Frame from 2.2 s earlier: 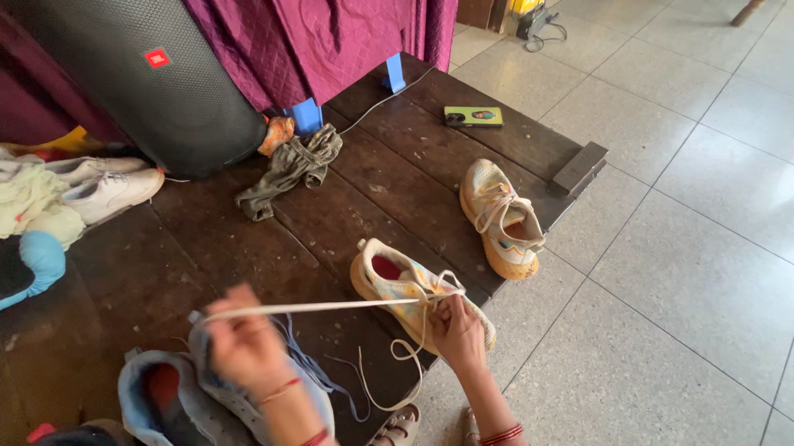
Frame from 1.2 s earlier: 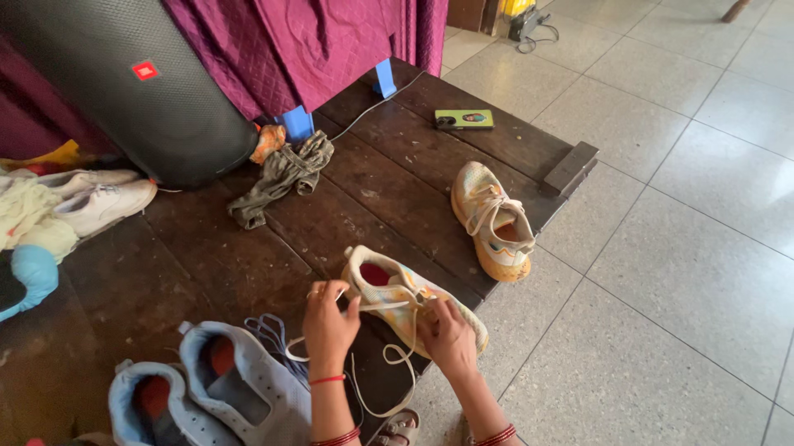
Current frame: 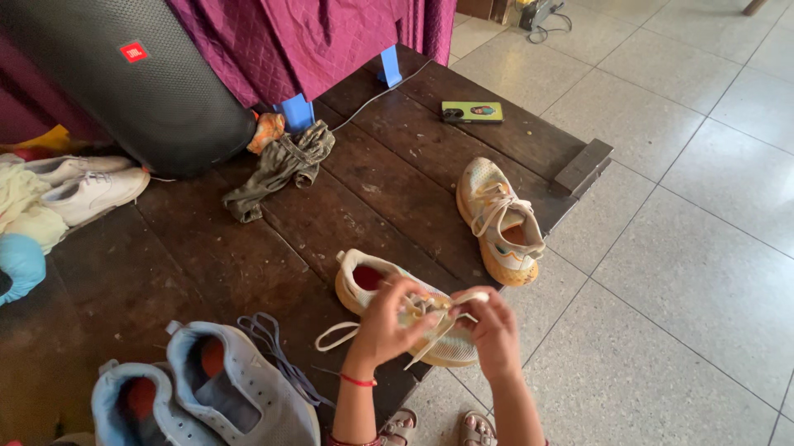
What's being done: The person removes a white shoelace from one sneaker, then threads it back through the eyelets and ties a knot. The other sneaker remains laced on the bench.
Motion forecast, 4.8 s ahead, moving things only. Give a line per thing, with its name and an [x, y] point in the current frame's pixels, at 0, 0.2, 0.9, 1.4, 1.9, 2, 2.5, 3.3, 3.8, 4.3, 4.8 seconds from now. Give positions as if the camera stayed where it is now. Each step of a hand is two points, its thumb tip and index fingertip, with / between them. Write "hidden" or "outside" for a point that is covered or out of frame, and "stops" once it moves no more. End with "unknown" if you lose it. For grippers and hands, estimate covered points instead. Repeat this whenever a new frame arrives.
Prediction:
white shoelace: [434, 315] [434, 320] [433, 318] [429, 310] [423, 305] [423, 304] [415, 311] [422, 304] stops
left hand: [434, 321]/[423, 298] [444, 340]/[438, 332] [422, 323]/[421, 322] [411, 313]/[411, 312] [410, 307]/[398, 287] [406, 309]/[396, 292] [394, 330]/[376, 328] [410, 290]/[415, 282] [413, 286]/[409, 264] [412, 286]/[418, 275] [412, 284]/[418, 280]
right hand: [477, 300]/[465, 299] [465, 308]/[454, 312] [438, 344]/[448, 298] [440, 330]/[444, 302] [440, 304]/[440, 297] [441, 302]/[442, 297] [425, 312]/[429, 297] [431, 301]/[436, 293] [418, 298]/[424, 295] [420, 296]/[426, 301] [418, 296]/[422, 303]

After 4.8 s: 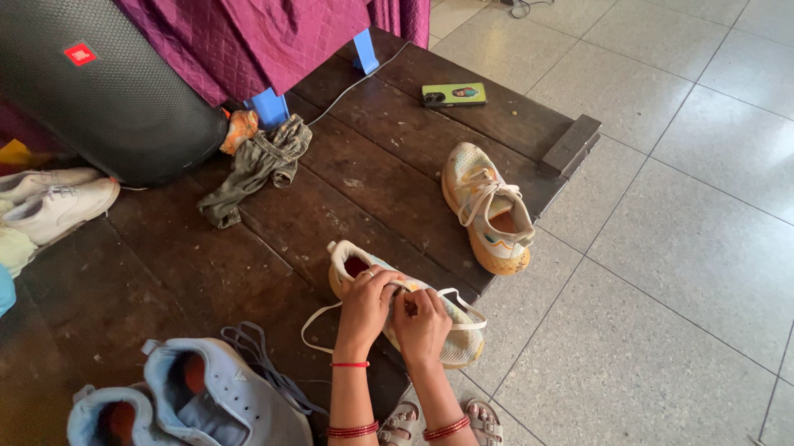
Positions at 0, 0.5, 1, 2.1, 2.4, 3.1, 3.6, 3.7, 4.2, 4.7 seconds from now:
white shoelace: [404, 297] [402, 294] [412, 291] [412, 287] [404, 298] [389, 303] [383, 305] [383, 307] [391, 306] [369, 305]
left hand: [393, 284]/[400, 278] [388, 292]/[400, 281] [390, 292]/[391, 280] [382, 295]/[375, 277] [385, 301]/[380, 289] [377, 299]/[366, 290] [382, 308]/[378, 300] [383, 306]/[379, 300] [384, 308]/[378, 308] [251, 305]/[256, 307]
right hand: [402, 295]/[406, 302] [402, 292]/[414, 291] [456, 217]/[447, 217] [451, 233]/[448, 221] [410, 288]/[401, 274] [393, 297]/[384, 291] [392, 302]/[385, 288] [388, 314]/[388, 290] [393, 320]/[406, 287] [401, 312]/[429, 275]

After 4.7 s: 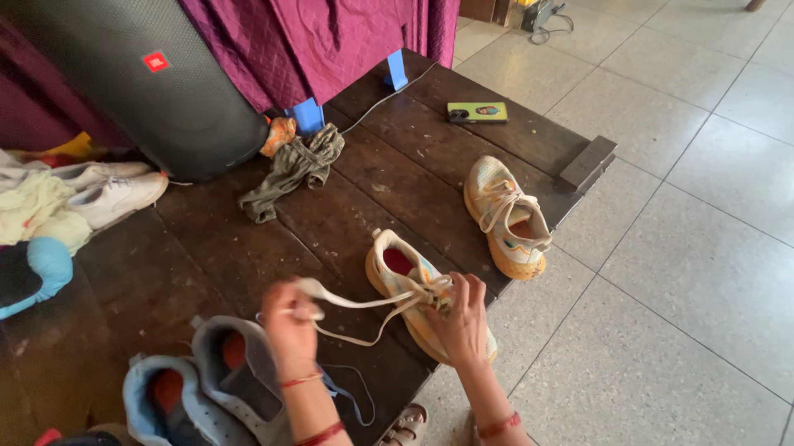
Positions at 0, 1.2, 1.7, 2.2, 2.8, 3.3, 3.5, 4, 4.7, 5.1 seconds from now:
white shoelace: [395, 301] [407, 308] [425, 322] [440, 318] [416, 302] [438, 309] [432, 303] [428, 298] [433, 300] [435, 296]
left hand: [286, 293]/[291, 296] [356, 268]/[387, 276] [389, 262]/[425, 273] [421, 282]/[417, 283] [305, 277]/[311, 289] [421, 278]/[412, 277] [421, 293]/[423, 277] [413, 299]/[426, 276] [423, 284]/[423, 264] [425, 277]/[429, 270]
right hand: [424, 309]/[453, 275] [426, 316]/[421, 308] [424, 336]/[423, 335] [478, 292]/[468, 290] [568, 281]/[555, 274] [500, 290]/[493, 283] [451, 296]/[450, 281] [439, 301]/[446, 271] [448, 291]/[448, 275] [446, 294]/[448, 287]

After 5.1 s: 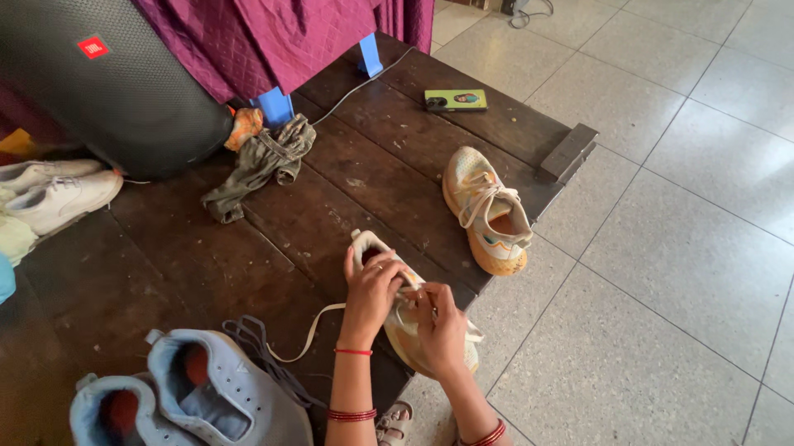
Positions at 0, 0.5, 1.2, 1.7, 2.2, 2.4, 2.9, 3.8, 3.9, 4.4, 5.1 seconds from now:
white and yellow sneaker with red insole: [409, 307] [425, 317] [424, 319] [426, 319] [426, 326] [428, 327] [393, 318] [402, 316] [401, 317] [402, 316] [402, 301]
white shoelace: [412, 297] [425, 295] [420, 295] [418, 294] [429, 312] [436, 312] [404, 295] [405, 301] [403, 300] [412, 300] [435, 308]
left hand: [401, 277]/[405, 269] [405, 279]/[405, 280] [406, 281]/[406, 284] [403, 290]/[409, 285] [415, 280]/[419, 277] [427, 292]/[420, 275] [379, 301]/[384, 292] [345, 291]/[346, 285] [336, 294]/[342, 284] [391, 289]/[382, 285] [407, 266]/[402, 272]
right hand: [423, 294]/[426, 287] [415, 297]/[420, 297] [414, 296]/[422, 303] [414, 292]/[428, 288] [435, 290]/[435, 291] [451, 279]/[445, 284] [595, 270]/[589, 272] [466, 271]/[466, 262] [464, 271]/[466, 260] [444, 302]/[449, 285] [430, 354]/[448, 286]

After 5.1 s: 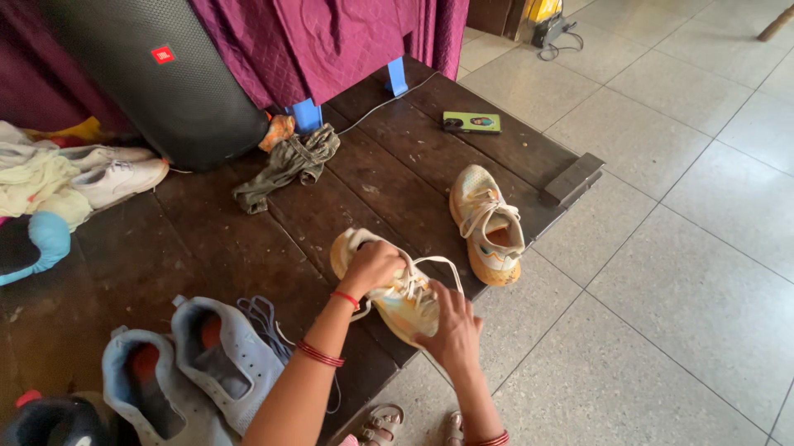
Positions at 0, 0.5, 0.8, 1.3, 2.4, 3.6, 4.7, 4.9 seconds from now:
white and yellow sneaker with red insole: [395, 291] [408, 302] [403, 299] [394, 301] [396, 305] [387, 330] [405, 301] [403, 304]
white shoelace: [411, 282] [411, 282] [411, 282] [397, 295] [396, 289] [381, 302] [395, 290] [397, 289]
left hand: [402, 260]/[397, 266] [393, 267]/[398, 275] [410, 283]/[401, 290] [407, 263]/[402, 276] [358, 299]/[358, 303] [370, 294]/[372, 295] [397, 279]/[394, 278] [395, 273]/[388, 272]
right hand: [414, 341]/[436, 280] [432, 341]/[447, 289] [421, 339]/[442, 285] [396, 340]/[434, 311] [499, 280]/[496, 282] [413, 248]/[392, 227] [409, 312]/[421, 295] [410, 321]/[422, 312]

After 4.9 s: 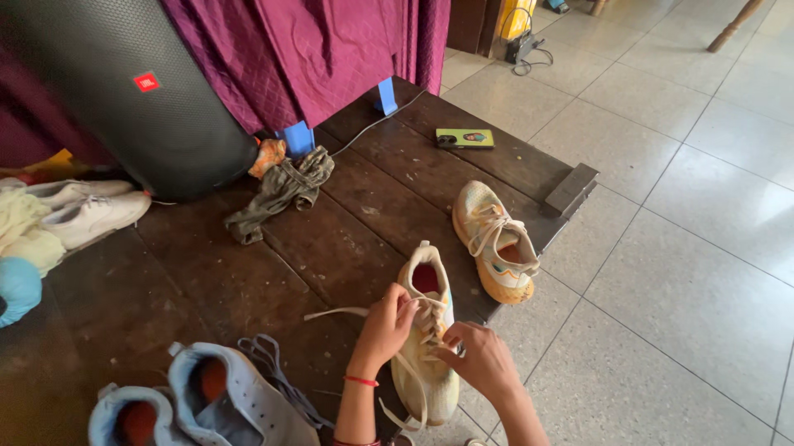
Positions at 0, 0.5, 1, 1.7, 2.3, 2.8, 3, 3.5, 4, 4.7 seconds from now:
white shoelace: [428, 325] [427, 317] [437, 325] [435, 314] [439, 312] [434, 310] [434, 313] [436, 313] [439, 318] [433, 316]
left hand: [416, 302]/[408, 302] [422, 312]/[425, 310] [427, 327]/[438, 318] [432, 310]/[427, 305] [432, 303]/[427, 306] [387, 308]/[383, 305] [391, 309]/[386, 303] [431, 325]/[423, 299] [433, 327]/[428, 297] [435, 317]/[404, 295]
right hand: [435, 353]/[447, 343] [394, 358]/[408, 342] [461, 324]/[452, 317] [435, 326]/[441, 305] [560, 298]/[555, 310] [560, 290]/[550, 289] [502, 315]/[522, 308] [438, 322]/[445, 297] [441, 322]/[453, 303] [438, 323]/[454, 298]

